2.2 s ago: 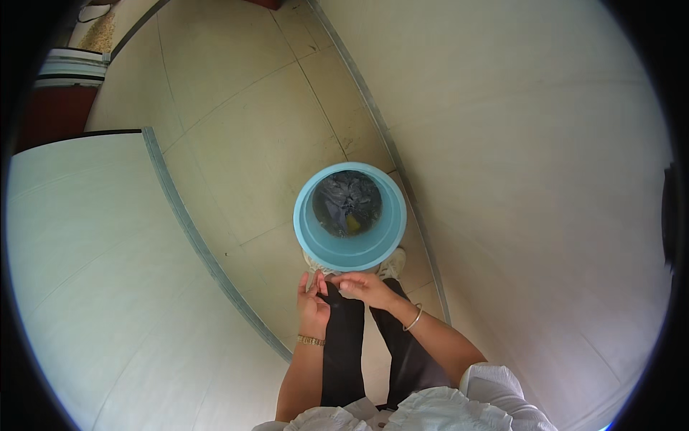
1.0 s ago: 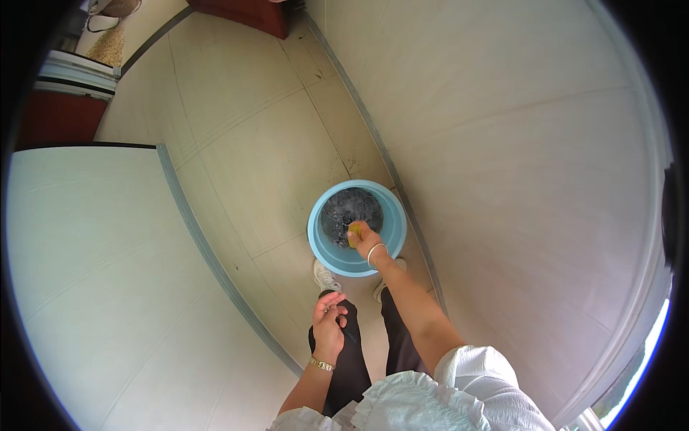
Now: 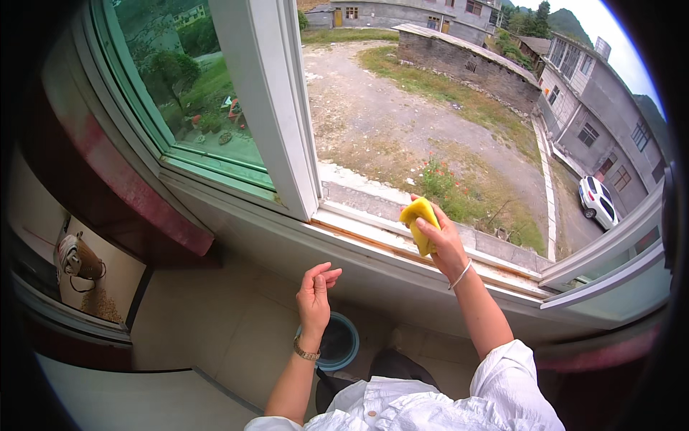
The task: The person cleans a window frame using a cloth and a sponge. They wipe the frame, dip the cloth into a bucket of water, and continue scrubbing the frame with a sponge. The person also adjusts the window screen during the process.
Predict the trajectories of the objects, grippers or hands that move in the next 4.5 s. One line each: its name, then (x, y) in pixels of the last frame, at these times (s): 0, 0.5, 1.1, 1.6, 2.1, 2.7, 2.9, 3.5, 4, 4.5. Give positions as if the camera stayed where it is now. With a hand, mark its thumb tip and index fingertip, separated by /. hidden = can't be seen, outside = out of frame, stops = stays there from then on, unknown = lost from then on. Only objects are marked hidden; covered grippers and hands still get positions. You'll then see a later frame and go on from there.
yellow and green sponge: (420, 224) (462, 158) (385, 218) (414, 242) (534, 272) (496, 271) (479, 265) (426, 246) (404, 230) hidden
left hand: (320, 274)/(328, 265) (328, 209)/(330, 202) (330, 216)/(332, 209) (320, 216)/(324, 209) (314, 218)/(317, 210) (319, 218)/(321, 211) (321, 218)/(324, 211) (329, 214)/(331, 208) (337, 209)/(342, 203) (346, 211)/(350, 207)
right hand: (416, 219)/(413, 199) (457, 160)/(459, 165) (391, 231)/(385, 220) (422, 257)/(417, 251) (543, 282)/(539, 274) (503, 283)/(504, 281) (486, 277)/(487, 276) (434, 254)/(424, 248) (398, 230)/(397, 223) (473, 198)/(474, 196)

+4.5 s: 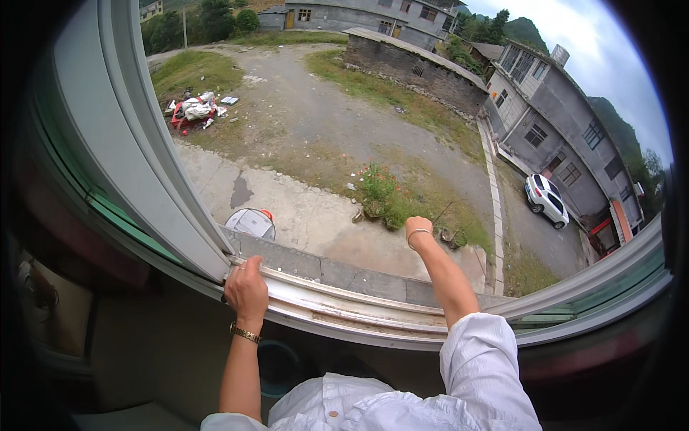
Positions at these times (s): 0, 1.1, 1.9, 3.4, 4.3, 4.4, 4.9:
yellow and green sponge: hidden (310, 309) (457, 323) (459, 332) (357, 319) (342, 309) (383, 238)
left hand: (253, 273)/(257, 267) (247, 268)/(250, 263) (244, 267)/(245, 261) (236, 274)/(240, 265) (245, 276)/(250, 266) (245, 276)/(250, 267) (249, 269)/(253, 263)
right hand: (398, 233)/(399, 230) (329, 312)/(313, 302) (464, 319)/(451, 314) (470, 336)/(465, 330) (374, 323)/(359, 314) (355, 314)/(342, 304) (387, 231)/(385, 222)

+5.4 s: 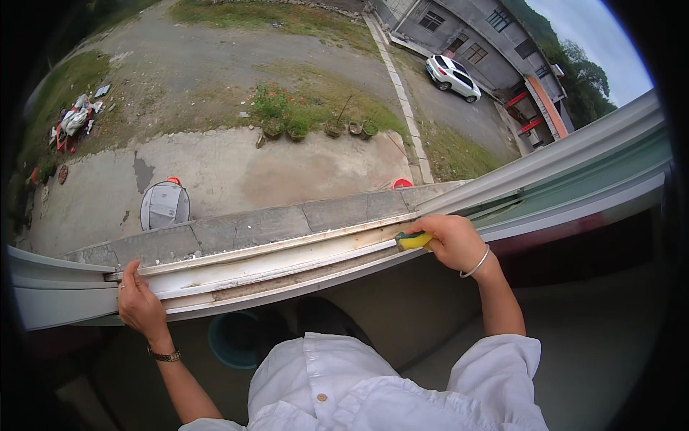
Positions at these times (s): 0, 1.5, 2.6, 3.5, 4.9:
yellow and green sponge: (413, 239) (417, 250) (400, 255) (290, 291) (250, 180)
right hand: (426, 237)/(412, 229) (423, 256)/(418, 243) (399, 256)/(402, 249) (290, 295)/(287, 283) (246, 170)/(248, 157)

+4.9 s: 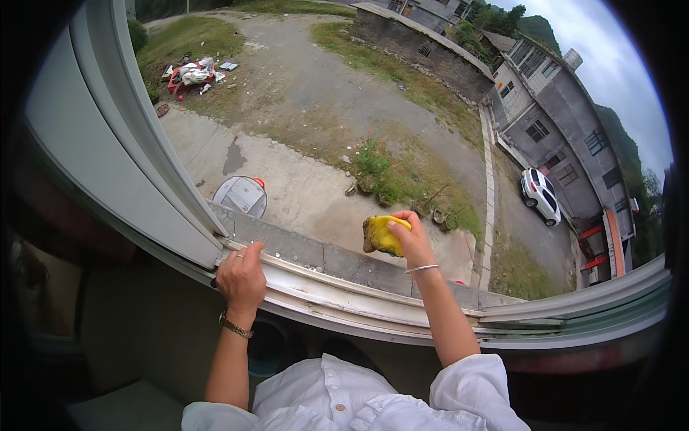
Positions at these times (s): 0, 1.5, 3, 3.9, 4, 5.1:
yellow and green sponge: (384, 235) (309, 294) (311, 300) hidden hidden hidden
right hand: (387, 226)/(390, 217) (316, 298)/(312, 280) (334, 314)/(316, 306) (475, 337)/(463, 336) (480, 337)/(467, 336) (476, 343)/(478, 344)

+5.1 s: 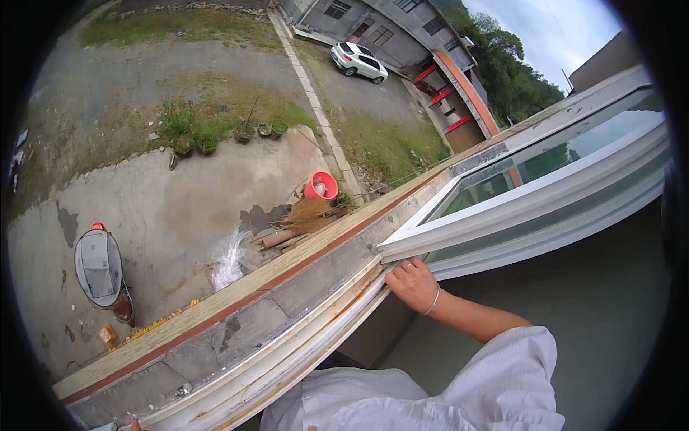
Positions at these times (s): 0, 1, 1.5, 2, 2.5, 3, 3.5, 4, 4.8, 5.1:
yellow and green sponge: hidden (377, 268) (357, 293) (372, 271) (366, 286) (371, 265) (309, 325) (225, 391) (171, 210) (184, 399)
left hand: (139, 429)/(130, 415) (141, 430)/(134, 417) (138, 428)/(133, 415) outside/(125, 415) (139, 427)/(125, 410) (138, 423)/(127, 409) (140, 423)/(130, 409) (143, 420)/(134, 409) outside outside
right hand: (394, 282)/(398, 283) (392, 273)/(385, 269) (373, 291)/(360, 289) (388, 271)/(381, 269) (382, 285)/(374, 282) (373, 266)/(374, 262) (313, 325)/(310, 321) (234, 388)/(225, 387) (158, 201)/(157, 191) (173, 405)/(157, 389)

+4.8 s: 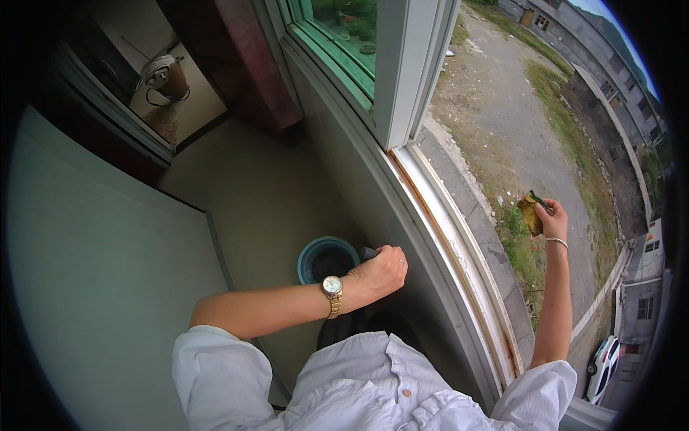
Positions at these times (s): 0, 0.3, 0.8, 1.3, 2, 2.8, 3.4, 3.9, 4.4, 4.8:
yellow and green sponge: (532, 213) (474, 204) (329, 254) (340, 267) hidden hidden (328, 283) (314, 272) (292, 254) (326, 241)
small dark-handled tool: (369, 253) (348, 267) (280, 291) (291, 295) (302, 298) (303, 296) (305, 296) hidden hidden hidden
left hand: (387, 266)/(394, 251) (360, 278)/(358, 271) (285, 302)/(282, 299) (299, 293)/(298, 293) (321, 293)/(325, 288) (320, 290)/(324, 285) (323, 290)/(327, 285) (316, 298)/(318, 292) (288, 255)/(282, 247) (316, 230)/(315, 222)
right hand: (536, 203)/(539, 201) (478, 194)/(482, 187) (328, 247)/(333, 245) (339, 268)/(341, 260) (340, 294)/(341, 291) (332, 297)/(338, 297) (327, 275)/(327, 276) (326, 251)/(325, 261) (295, 251)/(294, 236) (328, 243)/(331, 233)

